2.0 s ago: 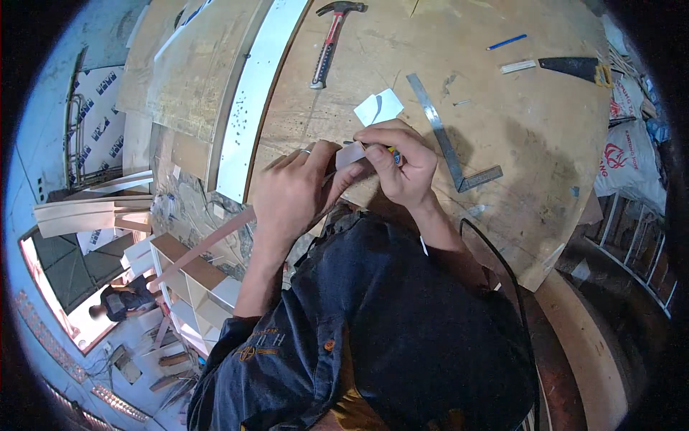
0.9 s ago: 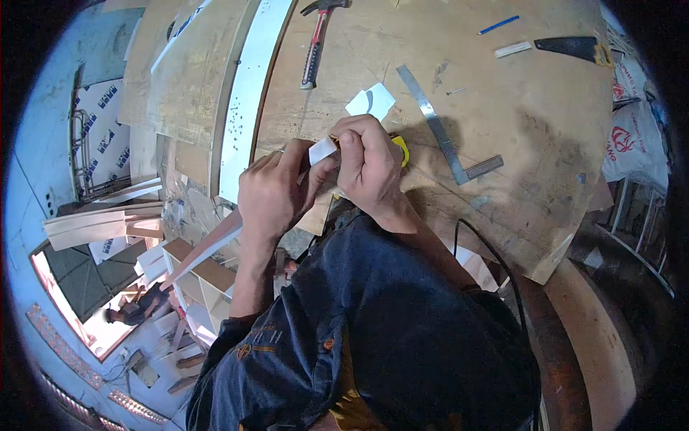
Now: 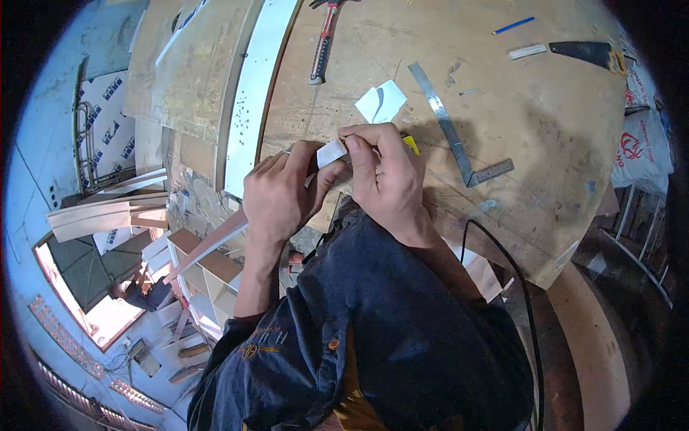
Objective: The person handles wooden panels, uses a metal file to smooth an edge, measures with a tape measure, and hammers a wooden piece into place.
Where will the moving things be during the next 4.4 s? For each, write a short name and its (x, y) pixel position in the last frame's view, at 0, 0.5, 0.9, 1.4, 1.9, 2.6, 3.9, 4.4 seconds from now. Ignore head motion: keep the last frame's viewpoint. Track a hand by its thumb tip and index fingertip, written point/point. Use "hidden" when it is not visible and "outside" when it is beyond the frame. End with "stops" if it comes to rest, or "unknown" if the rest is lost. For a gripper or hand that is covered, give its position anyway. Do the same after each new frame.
long brown and white laminated wooden panel: (228, 228) (229, 229) (234, 236) (234, 230) (230, 214) (232, 215) (265, 177) (281, 162)
brown edge banding strip: (343, 141) (347, 144) (353, 154) (350, 159) (348, 160) (342, 159) (358, 163) (365, 152)
left hand: (338, 165)/(316, 150) (342, 168)/(316, 156) (342, 177)/(324, 160) (346, 184)/(323, 165) (347, 183)/(321, 164) (343, 181)/(319, 162) (348, 188)/(321, 167) (349, 193)/(321, 165)
right hand: (351, 139)/(354, 133) (354, 139)/(355, 140) (347, 174)/(376, 159) (352, 167)/(368, 165) (354, 155)/(375, 157) (337, 176)/(367, 164) (363, 155)/(385, 156) (379, 139)/(400, 144)

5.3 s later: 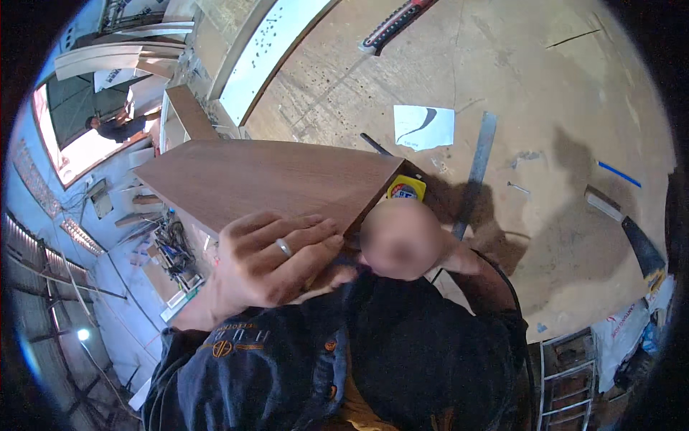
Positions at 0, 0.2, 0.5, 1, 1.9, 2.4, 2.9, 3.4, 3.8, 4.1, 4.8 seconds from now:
long brown and white laminated wooden panel: (269, 183) (286, 164) (291, 159) (239, 196) (214, 174) (185, 195) (151, 226) (219, 196) (250, 189) (241, 182) (282, 163)
brown edge banding strip: (355, 250) (387, 231) (422, 215) (434, 205) hidden hidden hidden hidden (257, 215) (248, 208) (241, 219)
left hand: (345, 269)/(329, 240) (332, 249)/(322, 233) (329, 239)/(318, 226) (343, 264)/(327, 251) (287, 267)/(259, 227) (154, 172)/(157, 144) (113, 216)/(137, 184) (188, 158)/(201, 154) (242, 165)/(241, 156) (238, 156)/(241, 154) (238, 143)/(240, 148)
right hand: (371, 255)/(397, 249) (420, 245)/(451, 245) (466, 232)/(489, 245) (478, 216)/(484, 201) (412, 175)/(408, 177) (268, 214)/(285, 238) (171, 237)/(194, 255) (198, 194)/(209, 204) (236, 187)/(247, 195) (225, 185)/(235, 192) (237, 220)/(248, 229)

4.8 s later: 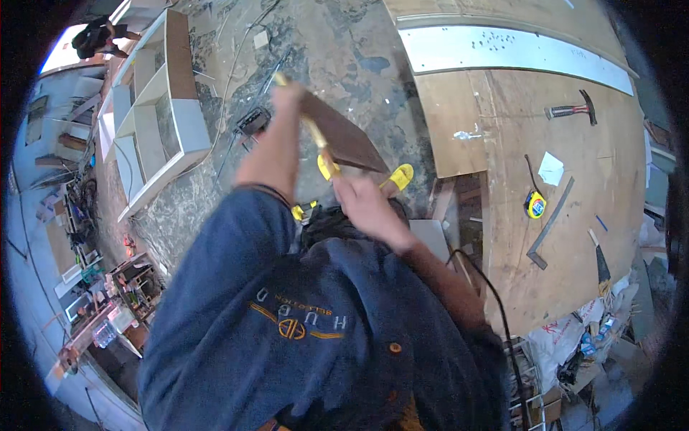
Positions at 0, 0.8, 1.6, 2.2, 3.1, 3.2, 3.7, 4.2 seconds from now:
long brown and white laminated wooden panel: (339, 135) (311, 108) (305, 94) (337, 94) (312, 105) (315, 102) (317, 116) (248, 103)
brown edge banding strip: (342, 179) (364, 194) (337, 143) (370, 163) (328, 119) (333, 115) (348, 133) (311, 128)
left hand: (296, 85)/(288, 93) (277, 53)/(274, 53) (322, 82)/(324, 68) (351, 93)/(352, 84) (308, 111)/(305, 101) (308, 112)/(306, 103) (341, 136)/(337, 122) (244, 90)/(243, 92)
right hand: (340, 178)/(347, 196) (398, 223)/(402, 227) (348, 168)/(340, 151) (350, 133)/(350, 138) (335, 130)/(338, 139) (338, 131)/(342, 136) (357, 144)/(360, 148) (296, 115)/(306, 119)

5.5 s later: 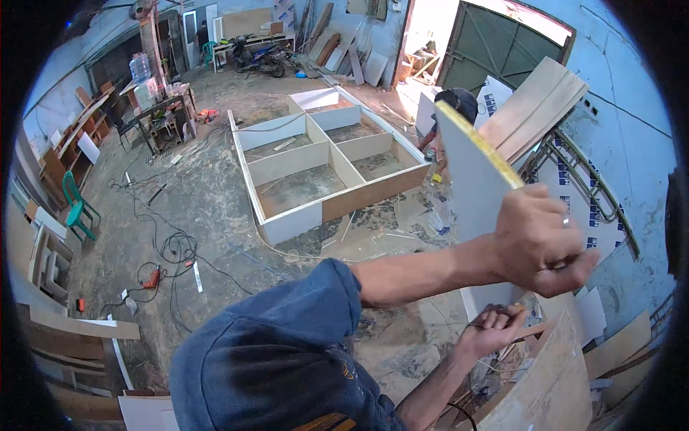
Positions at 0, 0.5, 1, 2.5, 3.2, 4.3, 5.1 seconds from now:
long brown and white laminated wooden panel: (484, 210) (611, 306) (580, 373) (558, 392) outside outside (547, 409)
brown edge banding strip: (519, 312) (610, 324) (592, 380) (562, 401) outside outside outside
right hand: (529, 315)/(512, 315) (619, 246)/(594, 238) (611, 330)/(594, 323) (572, 391)/(562, 395) unknown

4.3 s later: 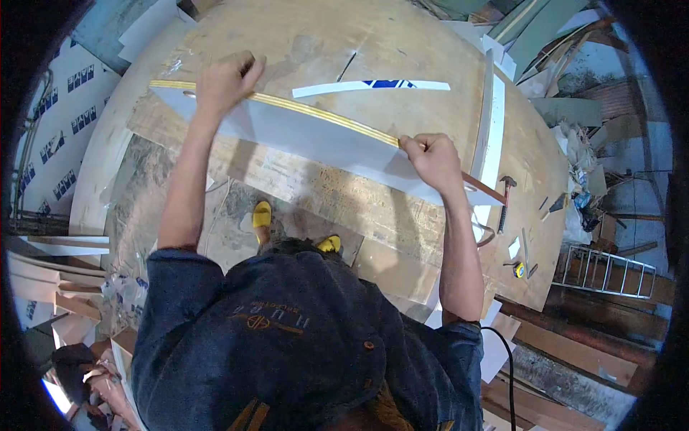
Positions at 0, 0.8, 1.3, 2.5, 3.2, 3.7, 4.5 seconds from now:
long brown and white laminated wooden panel: (328, 135) (272, 137) (295, 131) (254, 137) (218, 112) (226, 99) (231, 116)
brown edge banding strip: (468, 189) (378, 154) (465, 208) (372, 159) (394, 160) (389, 158) (442, 216)
left hand: (273, 64)/(259, 71) (290, 74)/(281, 85) (274, 65)/(266, 69) (323, 112)/(308, 121) (248, 76)/(242, 79) (291, 80)/(284, 80) (311, 123)/(298, 125)
right hand: (406, 144)/(414, 158) (294, 110)/(303, 121) (490, 228)/(492, 238) (342, 138)/(358, 155) (289, 99)/(302, 111) (376, 130)/(387, 153) (334, 146)/(338, 163)

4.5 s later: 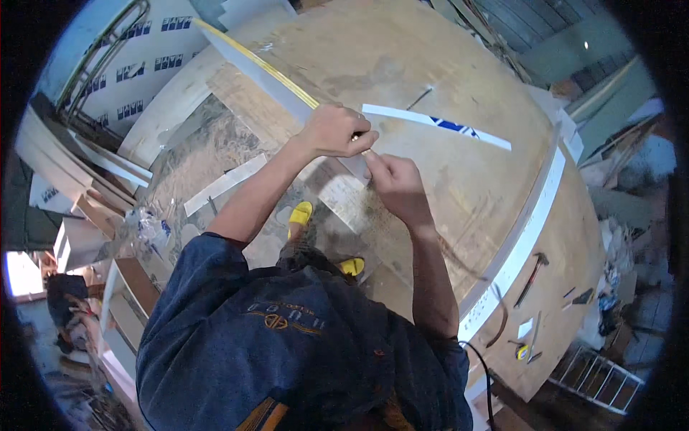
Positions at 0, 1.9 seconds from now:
long brown and white laminated wooden panel: (296, 102) (294, 65)
brown edge banding strip: (458, 259) (342, 200)
left hand: (364, 132)/(352, 131) outside
right hand: (377, 157)/(377, 175) (358, 223)/(353, 219)

